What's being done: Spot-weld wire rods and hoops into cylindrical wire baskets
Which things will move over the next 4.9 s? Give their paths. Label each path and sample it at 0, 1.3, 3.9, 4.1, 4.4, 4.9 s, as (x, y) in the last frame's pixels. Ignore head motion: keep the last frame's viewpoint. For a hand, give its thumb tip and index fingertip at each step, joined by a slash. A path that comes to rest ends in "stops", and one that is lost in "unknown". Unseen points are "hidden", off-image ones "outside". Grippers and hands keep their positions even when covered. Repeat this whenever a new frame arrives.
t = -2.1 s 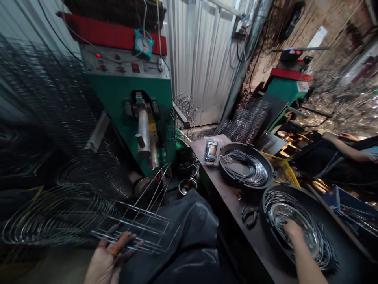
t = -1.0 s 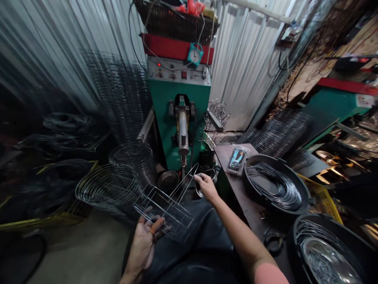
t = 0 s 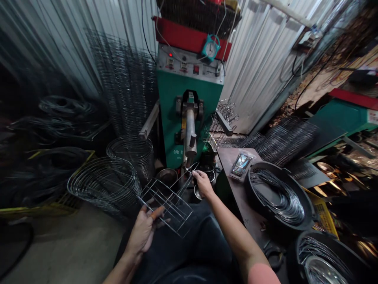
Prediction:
wire basket frame: (169, 203) (168, 200) (172, 212) (170, 213) (169, 215) (170, 212)
short wire piece: hidden hidden hidden hidden (328, 278) (212, 192)
left hand: (164, 211)/(154, 200) (165, 206)/(154, 201) (163, 234)/(159, 221) (160, 232)/(155, 222) (161, 237)/(153, 224) (162, 224)/(155, 218)
right hand: (192, 171)/(193, 178) (188, 198)/(188, 202) outside outside (327, 274)/(323, 275) (214, 194)/(216, 199)

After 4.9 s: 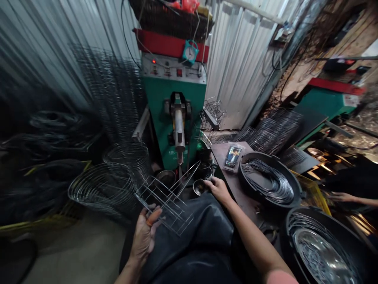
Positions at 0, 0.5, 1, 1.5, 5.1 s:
wire basket frame: (167, 200) (166, 196) (166, 195) (164, 191) (140, 194)
short wire piece: (204, 181) (191, 172) (187, 168) (183, 163) hidden
left hand: (159, 211)/(153, 208) (159, 207)/(155, 204) (157, 202)/(153, 201) (158, 199)/(152, 199) (109, 186)/(105, 186)
right hand: (206, 181)/(208, 187) (190, 171)/(191, 178) (186, 166)/(188, 173) (184, 163)/(185, 169) (207, 192)/(206, 185)

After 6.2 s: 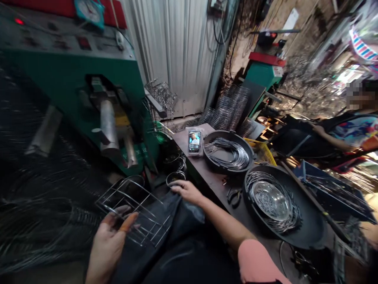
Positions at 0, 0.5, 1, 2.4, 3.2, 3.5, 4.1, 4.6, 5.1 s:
wire basket frame: (136, 209) (139, 208) (143, 202) (143, 204) (128, 226) (128, 224) (131, 223) (123, 200) (121, 189)
U-shaped wire hoop: hidden hidden hidden (252, 135) (177, 164) (163, 172) (160, 186) (158, 164) (146, 160)
U-shaped wire hoop: hidden hidden hidden (252, 136) (177, 166) (163, 174) (160, 188) (159, 169) (147, 165)
left hand: (138, 214)/(128, 208) (133, 212)/(124, 208) (139, 207)/(130, 202) (142, 207)/(134, 200) (123, 224)/(120, 218) (121, 222)/(121, 219) (124, 220)/(123, 218) (116, 193)/(116, 193) (116, 180)/(116, 183)
right hand: (172, 187)/(169, 187) (237, 155)/(241, 153) (241, 158)/(243, 158) (257, 137)/(256, 138) (184, 162)/(179, 162) (172, 171)/(168, 169) (164, 187)/(165, 183) (166, 167)/(165, 167) (153, 161)/(154, 163)

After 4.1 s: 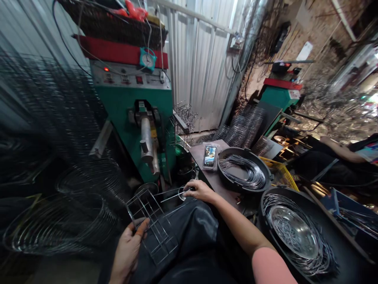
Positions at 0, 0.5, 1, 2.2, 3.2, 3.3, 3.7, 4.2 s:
wire basket frame: (152, 225) (148, 202) (147, 192) (146, 190) (144, 194) (143, 194) (144, 193) (143, 186)
U-shaped wire hoop: (179, 194) (178, 173) (168, 169) (167, 165) (172, 167) (172, 168) (172, 168) (175, 160)
U-shaped wire hoop: (179, 196) (179, 179) (168, 174) (167, 169) (208, 171) (210, 172) (210, 178) (180, 171)
left hand: (149, 220)/(146, 220) (145, 194)/(143, 195) (145, 184)/(143, 186) (144, 179)/(142, 181) (144, 180)/(141, 181) stops
right hand: (183, 195)/(184, 193) (185, 177)/(184, 178) (174, 171)/(174, 173) (170, 166)/(172, 169) (213, 177)/(212, 175) (216, 179)/(214, 176) (217, 178)/(214, 175) (187, 167)/(185, 166)

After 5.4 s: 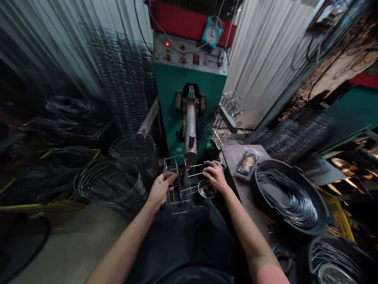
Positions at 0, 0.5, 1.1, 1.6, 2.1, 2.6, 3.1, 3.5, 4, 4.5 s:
wire basket frame: (179, 186) (179, 185) (180, 181) (179, 188) (176, 209) (189, 245) (180, 237) (184, 229) (183, 224) (173, 220)
U-shaped wire hoop: (200, 165) (200, 163) (199, 160) (202, 163) (213, 181) (237, 195) (216, 212) (213, 209) (205, 195) (212, 200)
U-shaped wire hoop: (198, 174) (198, 171) (197, 167) (200, 170) (211, 187) (236, 203) hidden hidden hidden (209, 203)
left hand: (178, 175)/(174, 175) (179, 172)/(175, 171) (179, 167)/(174, 167) (176, 174)/(171, 173) (169, 197)/(166, 194) outside/(167, 245) outside/(172, 254) outside/(181, 244) (175, 264)/(174, 234) (171, 221)/(168, 203)
right hand: (203, 173)/(202, 173) (203, 170)/(202, 171) (202, 166)/(201, 167) (202, 173)/(204, 168) (183, 228)/(178, 228) (205, 197)/(195, 204) (200, 192)/(197, 193) (200, 186)/(196, 190) (208, 182)/(202, 189) (236, 199)/(234, 191)

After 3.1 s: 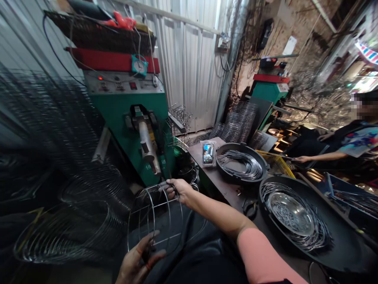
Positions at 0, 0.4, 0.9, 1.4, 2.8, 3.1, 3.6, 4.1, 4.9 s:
wire basket frame: (158, 219) (161, 215) (161, 213) (151, 213) (153, 195) (152, 191) (152, 191) (152, 193) (152, 190)
U-shaped wire hoop: (183, 189) (182, 190) (174, 184) (180, 185) (170, 174) (167, 172) (166, 172) (165, 173) (166, 167)
U-shaped wire hoop: hidden hidden hidden (181, 190) (168, 179) (165, 176) (163, 170) (163, 170) (166, 175)
left hand: (160, 255)/(156, 236) (166, 252)/(162, 226) (161, 242)/(156, 225) (146, 211)/(142, 203) (148, 185)/(141, 184) (147, 182)/(141, 180) (146, 180)/(141, 179) stops
right hand: (167, 182)/(163, 183) (168, 179)/(164, 183) (173, 174)/(170, 181) (199, 177)/(197, 173) (166, 177)/(166, 179) (165, 174)/(165, 176) (164, 171)/(164, 173) (163, 171)/(164, 172) (164, 175)/(166, 175)

